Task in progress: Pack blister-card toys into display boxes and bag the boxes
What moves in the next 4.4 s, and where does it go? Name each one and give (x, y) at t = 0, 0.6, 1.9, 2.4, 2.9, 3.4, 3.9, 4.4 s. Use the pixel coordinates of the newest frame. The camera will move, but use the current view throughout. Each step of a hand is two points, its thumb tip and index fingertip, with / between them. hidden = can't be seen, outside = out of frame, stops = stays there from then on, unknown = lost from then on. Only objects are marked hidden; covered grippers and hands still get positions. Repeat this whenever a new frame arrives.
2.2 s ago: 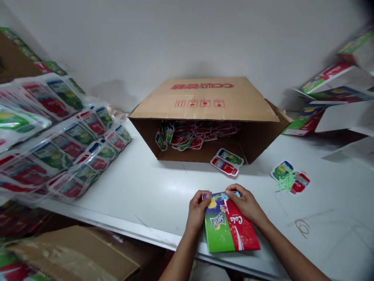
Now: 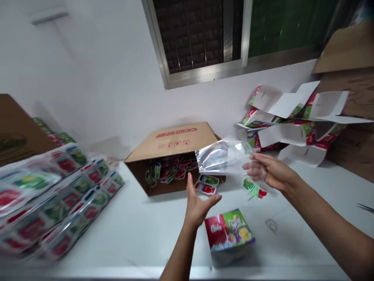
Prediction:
clear plastic bag: (223, 158) (245, 257) (213, 179) (234, 221) (234, 223) (235, 228) (237, 253) (230, 239)
left hand: (218, 196)/(192, 175) (195, 218)/(202, 232) (207, 189)/(206, 189) (218, 253)/(216, 226) (226, 261)/(209, 225) (226, 261)/(210, 225) (222, 258)/(203, 220) (225, 270)/(219, 235)
right hand: (252, 156)/(251, 160) (253, 211)/(251, 204) (232, 184)/(229, 182) (260, 241)/(253, 234) (261, 254)/(259, 233) (250, 249)/(238, 209) (248, 254)/(237, 209) (248, 256)/(238, 210)

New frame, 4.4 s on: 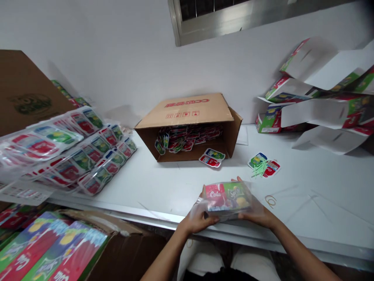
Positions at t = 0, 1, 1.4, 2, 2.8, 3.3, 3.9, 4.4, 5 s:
closed red and green Cola/Sprite display box: (227, 199) (217, 192) (216, 190) (211, 184) stops
clear plastic bag: (226, 203) (217, 192) (216, 196) (214, 196) (214, 199) (214, 197) (213, 194) (212, 188) (211, 188)
left hand: (217, 223)/(216, 198) (218, 211)/(206, 186) (211, 207)/(200, 187) (204, 203)/(196, 190) (198, 226)/(201, 231) (198, 220)/(199, 227) (190, 213)/(196, 199) (204, 214)/(216, 210) (202, 210)/(204, 209)
right hand: (240, 217)/(238, 182) (228, 210)/(225, 190) (228, 204)/(227, 192) (233, 201)/(228, 189) (201, 235)/(201, 237) (253, 202)/(251, 207) (289, 186)/(286, 184) (237, 207)/(227, 209) (237, 201)/(230, 201)

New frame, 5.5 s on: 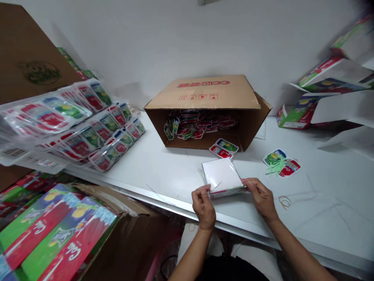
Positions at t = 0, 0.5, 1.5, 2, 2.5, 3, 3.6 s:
closed red and green Cola/Sprite display box: (223, 177) (220, 177) (218, 178) (224, 193) outside hidden hidden
clear plastic bag: (223, 179) (220, 179) (218, 178) (224, 193) outside hidden hidden
left hand: (203, 190)/(205, 191) (199, 183)/(200, 192) (210, 175)/(199, 171) (211, 209)/(205, 183) unknown
right hand: (248, 183)/(243, 184) (239, 180)/(240, 186) (228, 176)/(233, 165) (241, 190)/(227, 188) (103, 276)/(86, 260) outside/(91, 274) (99, 257)/(106, 225)

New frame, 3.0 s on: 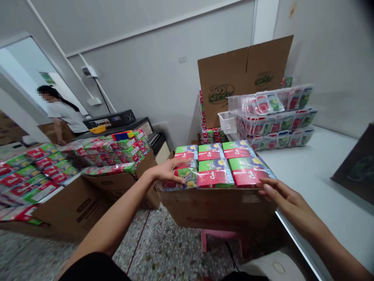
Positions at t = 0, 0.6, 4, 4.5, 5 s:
open display box with white interior: hidden hidden (354, 213) (321, 178) (321, 178)
left hand: (183, 179)/(188, 157) (177, 185)/(178, 165) (365, 188)/(346, 189) (321, 168)/(294, 148) outside
right hand: (265, 187)/(259, 181) (259, 179)/(261, 170) outside outside outside

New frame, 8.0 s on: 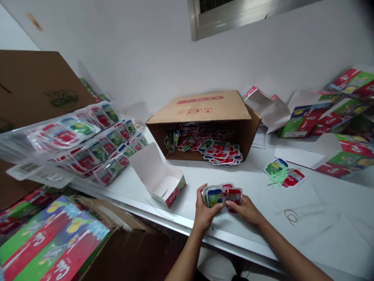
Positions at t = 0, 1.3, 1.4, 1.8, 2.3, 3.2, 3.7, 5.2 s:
left hand: (223, 204)/(208, 186) (219, 201)/(208, 187) (220, 201)/(210, 187) (219, 202)/(216, 201) (216, 201)/(214, 198) (217, 206)/(215, 199) (214, 204)/(203, 187) (219, 209)/(214, 199)
right hand: (227, 202)/(223, 200) (238, 190)/(226, 189) (233, 199)/(223, 193) (215, 155)/(214, 152) (215, 168)/(211, 165) (220, 163)/(215, 160) (227, 190)/(226, 197) (233, 155)/(228, 151)

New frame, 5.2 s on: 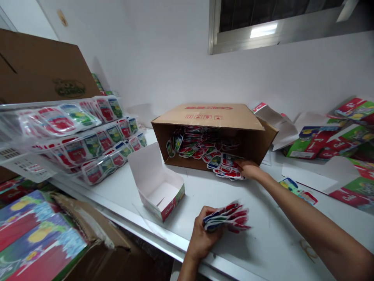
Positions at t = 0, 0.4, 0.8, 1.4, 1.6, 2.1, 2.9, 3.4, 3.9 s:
stack of red and green blister cards: (226, 218) (228, 221) (229, 218) (227, 218) (229, 217) (229, 218) (231, 215) (231, 220) (234, 221)
left hand: (225, 228)/(219, 215) (226, 232)/(222, 219) (224, 229)/(215, 204) (226, 229)/(223, 213) (226, 229)/(222, 213) (226, 230)/(221, 212) (226, 231)/(211, 199) (227, 236)/(221, 214) (227, 237)/(219, 212)
right hand: (240, 167)/(234, 162) (233, 179)/(228, 178) (202, 186)/(207, 196) (241, 168)/(238, 168) (241, 187)/(236, 188) (242, 182)/(235, 178) (242, 201)/(231, 202) (228, 171)/(222, 170) (243, 197)/(235, 200)

